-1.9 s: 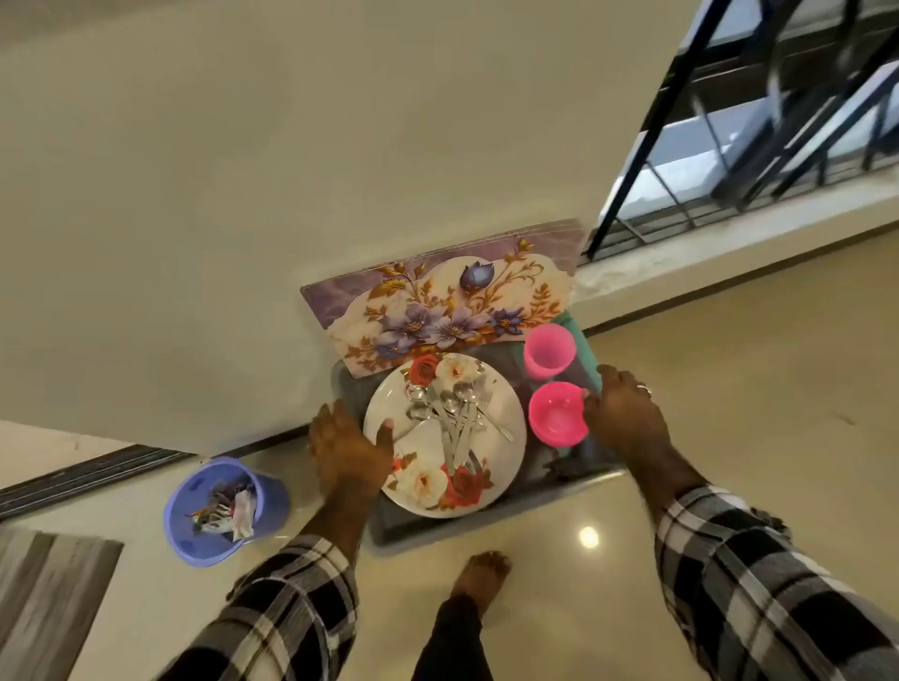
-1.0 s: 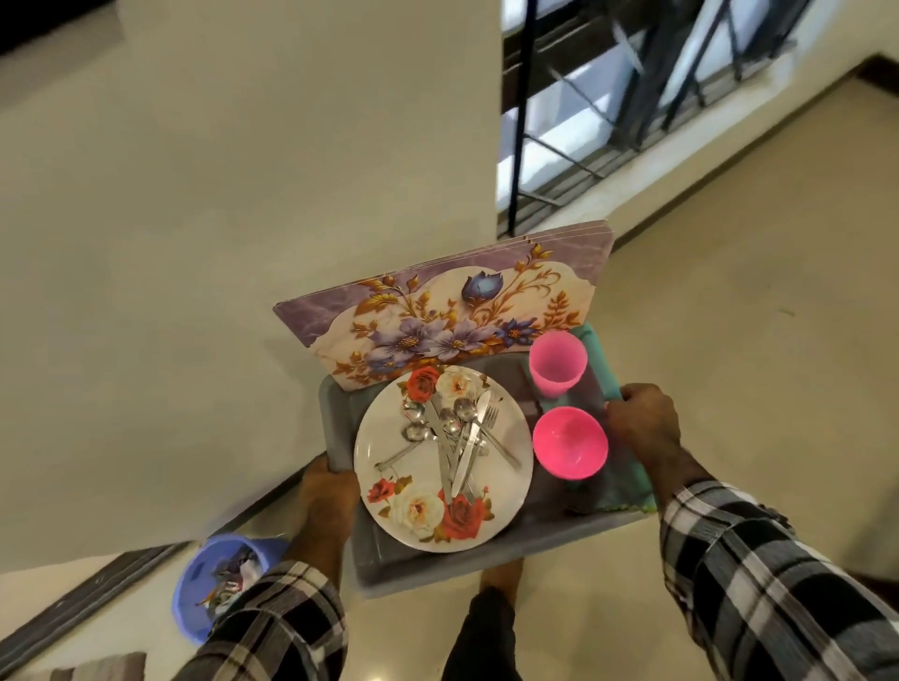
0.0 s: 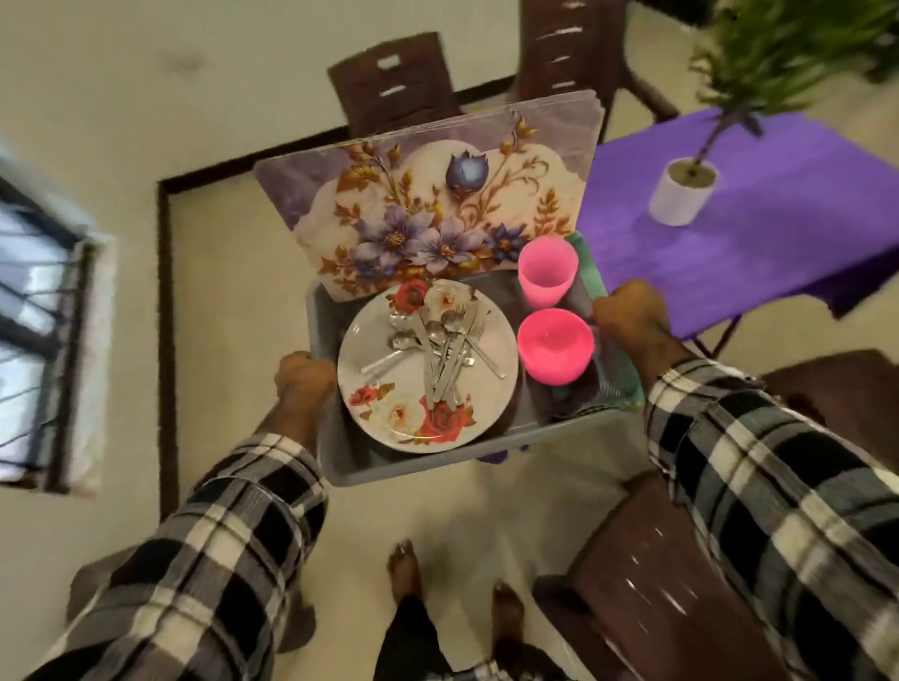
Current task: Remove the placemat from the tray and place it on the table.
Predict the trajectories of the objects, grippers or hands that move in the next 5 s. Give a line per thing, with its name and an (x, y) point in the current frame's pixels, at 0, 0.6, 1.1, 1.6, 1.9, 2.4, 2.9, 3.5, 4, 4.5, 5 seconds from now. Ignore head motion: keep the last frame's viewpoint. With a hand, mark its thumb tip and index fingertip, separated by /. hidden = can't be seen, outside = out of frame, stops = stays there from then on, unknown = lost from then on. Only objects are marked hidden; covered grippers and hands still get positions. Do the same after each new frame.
grey plastic tray with dishes: (471, 365) (729, 493) (723, 593) (677, 581) (684, 582) (701, 585) stops
floral placemat: (433, 204) (874, 353) (873, 509) (795, 519) (803, 525) (842, 535) (834, 533) (845, 395) (585, 305) (524, 243) (543, 275)
left hand: (334, 374)/(325, 377) (608, 383)/(598, 379) (630, 453)/(632, 452) (606, 474)/(605, 468) (617, 474)/(618, 470) (730, 483)/(727, 464) (728, 463)/(718, 452) (709, 320)/(662, 277) (516, 229)/(506, 204) (468, 235)/(478, 227) (479, 274)/(488, 268)
right hand: (597, 315)/(612, 318) outside outside outside outside (854, 630)/(852, 631) (884, 553)/(886, 545) outside (610, 243)/(596, 240) (578, 200)/(610, 157) (565, 325)/(568, 321)

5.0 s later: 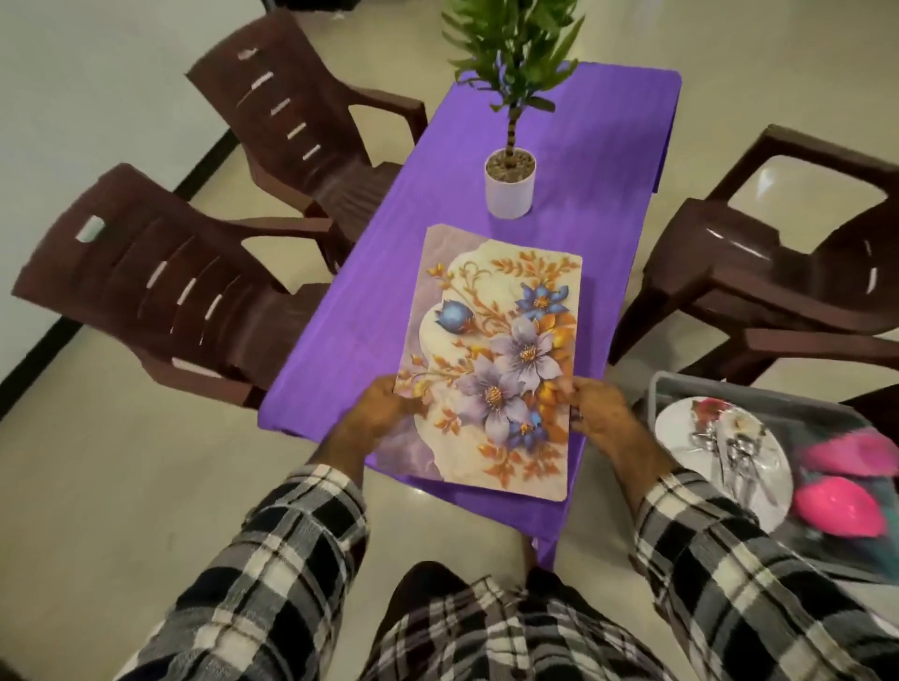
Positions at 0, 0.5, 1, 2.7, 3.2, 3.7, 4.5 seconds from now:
floral placemat: hidden (496, 383) (510, 370) (520, 371) stops
floral placemat: hidden hidden hidden hidden (424, 356) (466, 344) (435, 348)
floral placemat: (486, 359) (501, 372) (515, 365) (405, 295) (340, 324) (288, 275) (278, 274)
left hand: (430, 410)/(432, 396) (436, 370)/(425, 366) (447, 354)/(437, 344) (350, 301)/(314, 322) (293, 321)/(305, 322) (251, 293)/(238, 264) (234, 289)/(248, 306)
right hand: (552, 395)/(550, 388) (563, 405)/(563, 400) (574, 406)/(581, 408) (484, 312)/(480, 305) (413, 355)/(411, 351) (438, 352)/(439, 356) (395, 375)/(427, 334)

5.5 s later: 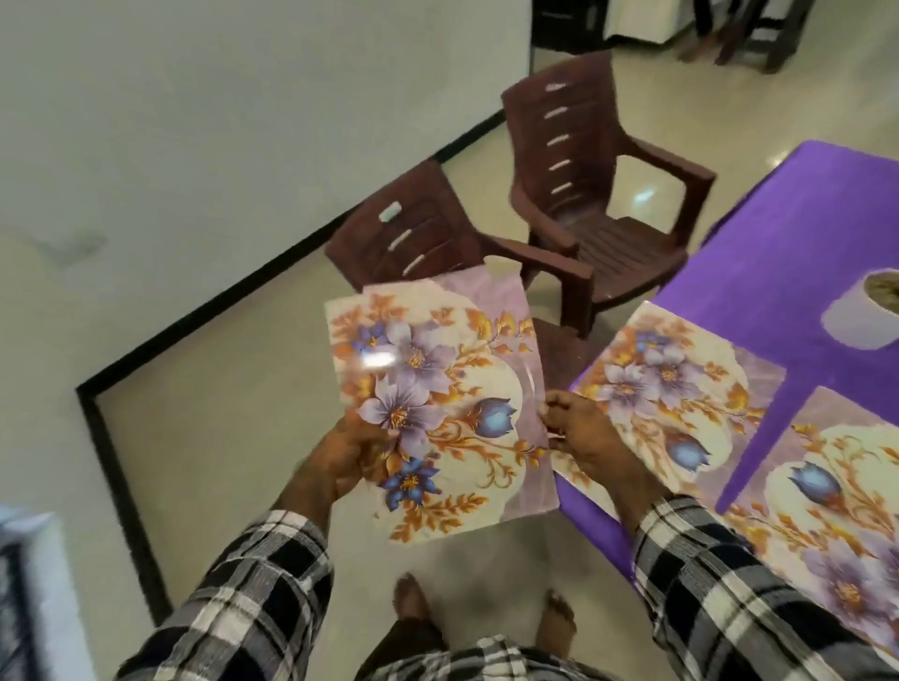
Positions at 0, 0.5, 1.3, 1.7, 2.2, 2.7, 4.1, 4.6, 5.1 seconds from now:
floral placemat: (442, 403) (259, 418) (234, 306) (248, 236) (309, 176) (387, 117) (632, 43) (741, 62) (891, 83)
floral placemat: hidden hidden hidden hidden hidden hidden hidden (729, 36) (873, 49)
left hand: (400, 436)/(401, 415) (194, 457)/(203, 443) (185, 317)/(188, 316) (206, 231)/(208, 240) (275, 155)/(279, 175) (362, 90)/(365, 108) (624, 6)/(625, 18) (745, 5)/(750, 19) outside
right hand: (542, 415)/(533, 413) (323, 405)/(326, 412) (271, 275)/(265, 278) (276, 216)/(271, 218) (329, 163)/(329, 171) (411, 103)/(407, 108) (648, 31)/(643, 35) (739, 56)/(740, 64) (886, 67)/(874, 81)

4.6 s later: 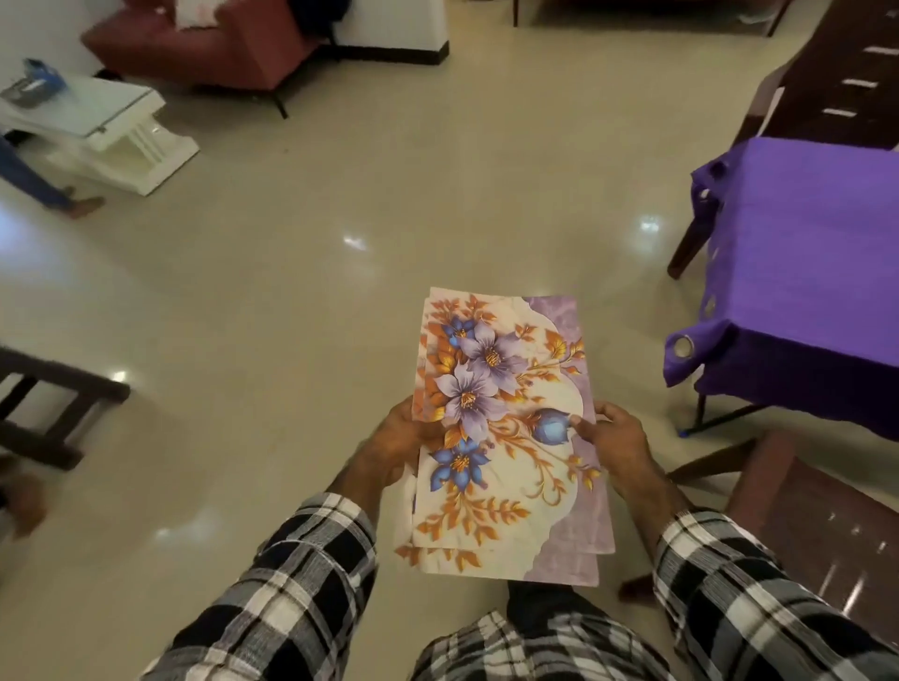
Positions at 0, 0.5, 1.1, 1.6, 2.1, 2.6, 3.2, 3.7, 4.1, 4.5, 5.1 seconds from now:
floral placemat: (508, 418) (594, 248) (758, 196) (858, 222) (858, 207) (883, 186) (883, 186) (862, 191) stops
floral placemat: (500, 447) (573, 286) (670, 193) (736, 148) (807, 96) (753, 172) (863, 328) (886, 364) (883, 364) (887, 363) (870, 361)
left hand: (454, 427)/(456, 414) (546, 222)/(541, 231) (692, 106)/(697, 112) (760, 74)/(764, 82) (831, 4)/(836, 14) (837, 46)/(840, 49) (860, 170)/outside (821, 190)/(866, 176) (814, 192)/(855, 184) (812, 195)/(858, 187) (808, 184)/(849, 187)
right hand: (570, 422)/(578, 418) (651, 244)/(663, 256) (794, 194)/(807, 198) (881, 208)/(892, 223) (846, 181)/(870, 197) (865, 98)/(879, 106) (856, 297)/(859, 311) (848, 306)/(859, 330) (819, 255)/(853, 286) (830, 240)/(878, 278) (809, 241)/(860, 276)

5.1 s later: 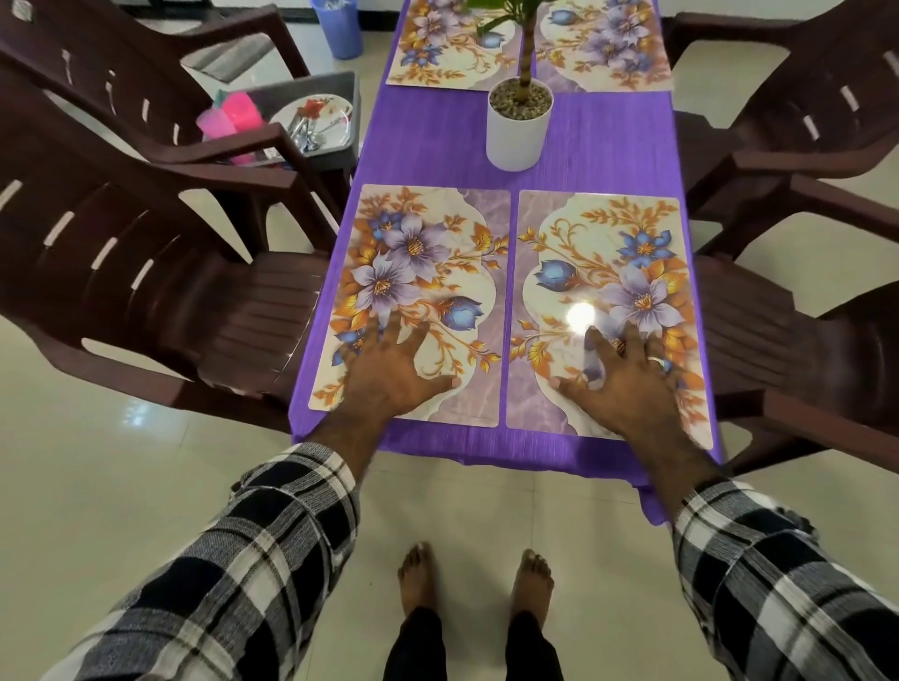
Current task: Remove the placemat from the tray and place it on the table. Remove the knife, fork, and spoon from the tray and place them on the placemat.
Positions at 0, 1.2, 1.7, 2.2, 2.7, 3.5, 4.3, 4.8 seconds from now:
left hand: (457, 373)/(421, 315) (442, 405)/(394, 342) (259, 460)/(212, 385) outside outside outside outside outside
right hand: (558, 377)/(595, 329) (532, 394)/(563, 344) (312, 440)/(341, 369) outside outside outside outside outside

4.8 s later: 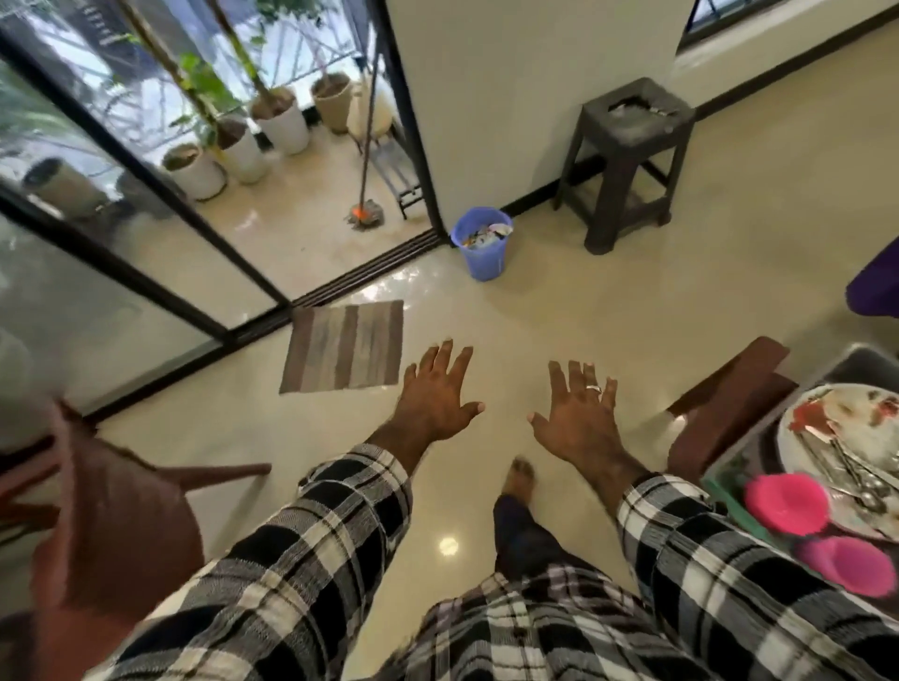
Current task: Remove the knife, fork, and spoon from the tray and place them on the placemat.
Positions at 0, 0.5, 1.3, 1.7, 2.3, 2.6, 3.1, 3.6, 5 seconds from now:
left hand: (482, 401)/(464, 343) (588, 206)/(593, 162) outside outside outside outside outside outside outside
right hand: (533, 413)/(559, 361) (625, 232)/(666, 199) outside outside outside outside outside outside outside

